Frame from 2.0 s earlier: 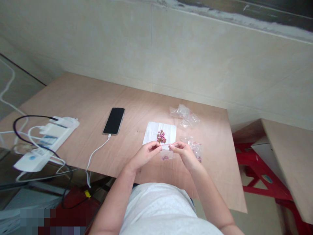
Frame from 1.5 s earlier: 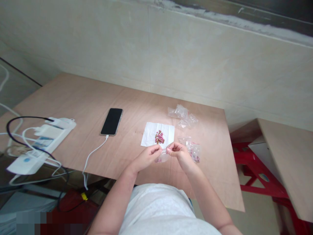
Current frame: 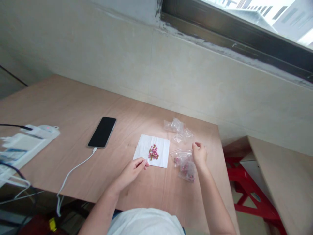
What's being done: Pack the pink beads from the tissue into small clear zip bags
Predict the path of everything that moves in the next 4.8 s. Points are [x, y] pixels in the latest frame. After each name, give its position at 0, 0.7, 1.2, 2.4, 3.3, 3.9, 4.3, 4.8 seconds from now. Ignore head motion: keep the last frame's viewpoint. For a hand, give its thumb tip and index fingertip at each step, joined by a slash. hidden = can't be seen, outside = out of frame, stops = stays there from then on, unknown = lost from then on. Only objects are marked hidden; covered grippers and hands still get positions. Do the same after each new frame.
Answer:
small clear zip bag: [186, 136] [181, 137] [187, 141] [155, 169] [156, 166] [152, 171] [149, 176] [146, 163]
left hand: [148, 161]/[149, 168] [148, 160]/[149, 167] [150, 164]/[151, 170] [158, 174]/[156, 177] [153, 171]/[149, 173] [150, 172]/[157, 164] [148, 172]/[156, 164] [151, 170]/[151, 158]
right hand: [194, 144]/[195, 142] [190, 139]/[190, 137] [195, 138]/[195, 138] [157, 169]/[158, 176] [161, 172]/[164, 177] [154, 179]/[157, 185] [157, 178]/[160, 184] [158, 159]/[158, 164]

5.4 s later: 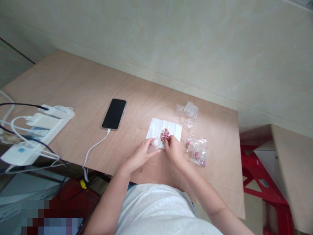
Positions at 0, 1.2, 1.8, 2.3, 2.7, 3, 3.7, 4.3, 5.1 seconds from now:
right hand: [167, 140]/[167, 141] [168, 139]/[169, 139] [171, 133]/[169, 133] [170, 133]/[168, 133] [171, 133]/[169, 133] [168, 137]/[166, 137] [167, 129]/[165, 129] [163, 135]/[161, 132] [161, 138]/[159, 135]

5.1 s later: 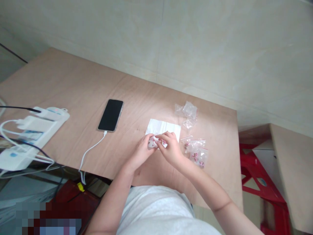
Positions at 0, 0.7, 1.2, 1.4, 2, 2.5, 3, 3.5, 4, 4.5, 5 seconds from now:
small clear zip bag: [153, 142] [153, 141] [155, 142] [154, 142] [154, 142] [157, 144] [165, 156] [168, 151] [167, 153] [169, 154] [164, 156]
left hand: [158, 147]/[156, 136] [158, 147]/[154, 137] [159, 147]/[156, 137] [159, 148]/[156, 138] [159, 148]/[156, 138] [162, 149]/[160, 138] [170, 161]/[176, 148] [166, 160]/[167, 153] [161, 152]/[162, 156] [166, 153]/[165, 154] [162, 150]/[162, 152]
right hand: [160, 140]/[157, 138] [169, 137]/[168, 137] [167, 138]/[165, 137] [171, 140]/[170, 139] [170, 139]/[170, 140] [162, 144]/[161, 143] [175, 150]/[173, 149] [178, 147]/[179, 147] [173, 150]/[172, 148] [172, 152]/[173, 151] [174, 149]/[174, 148]

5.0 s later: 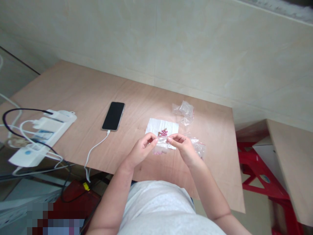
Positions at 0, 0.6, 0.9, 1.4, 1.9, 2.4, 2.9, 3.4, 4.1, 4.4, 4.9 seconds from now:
small clear zip bag: [161, 146] [163, 146] [164, 147] [164, 154] [163, 151] [163, 153] [162, 156] [169, 148] [167, 150] [167, 150] [170, 152]
left hand: [158, 141]/[159, 144] [160, 141]/[161, 144] [161, 144]/[160, 148] [166, 147]/[162, 150] [164, 145]/[164, 150] [166, 146]/[164, 152] [169, 148]/[167, 152] [165, 146]/[165, 150] [169, 147]/[166, 153] [169, 149]/[165, 153] [166, 145]/[165, 148]
right hand: [169, 140]/[170, 140] [171, 139]/[173, 140] [168, 144]/[167, 143] [170, 144]/[171, 144] [171, 146]/[170, 146] [172, 147]/[172, 147] [170, 148]/[170, 149] [178, 144]/[178, 145] [169, 146]/[171, 146] [169, 147]/[171, 147] [177, 143]/[176, 143]

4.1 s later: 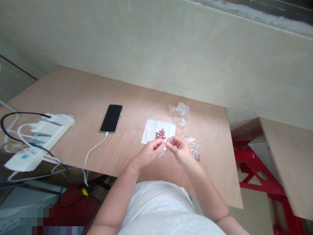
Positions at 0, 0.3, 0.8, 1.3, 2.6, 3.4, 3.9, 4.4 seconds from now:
small clear zip bag: [164, 148] [165, 149] [168, 150] [168, 149] hidden [193, 148] stops
small clear zip bag: [181, 121] [181, 121] [181, 121] [181, 121] [168, 133] [162, 150] [162, 153] [161, 153]
left hand: [166, 146]/[164, 151] [166, 147]/[163, 152] [163, 143]/[162, 147] [163, 142]/[161, 146] [158, 136]/[161, 134] [162, 154]/[157, 158] [163, 159]/[158, 161] [156, 156]/[154, 159]
right hand: [166, 144]/[168, 144] [166, 145]/[168, 145] [173, 141]/[173, 142] [175, 141]/[176, 142] [178, 133]/[176, 124] [161, 150]/[163, 157] [161, 158]/[159, 161] [165, 156]/[164, 162]

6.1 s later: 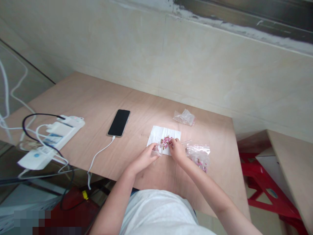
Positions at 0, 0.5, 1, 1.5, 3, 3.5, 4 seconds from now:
small clear zip bag: [157, 150] [159, 149] [158, 147] [157, 146] [157, 146] [158, 146] [154, 157]
left hand: [160, 155]/[159, 145] [159, 155]/[161, 144] [159, 153]/[160, 142] [158, 152]/[159, 141] [160, 151]/[161, 142] [160, 151]/[160, 141] [116, 158]/[110, 147]
right hand: [170, 145]/[170, 144] [167, 150]/[165, 148] [174, 139]/[172, 136] [174, 140]/[169, 139] [164, 144]/[164, 140] [171, 142]/[172, 139] [158, 151]/[160, 152]

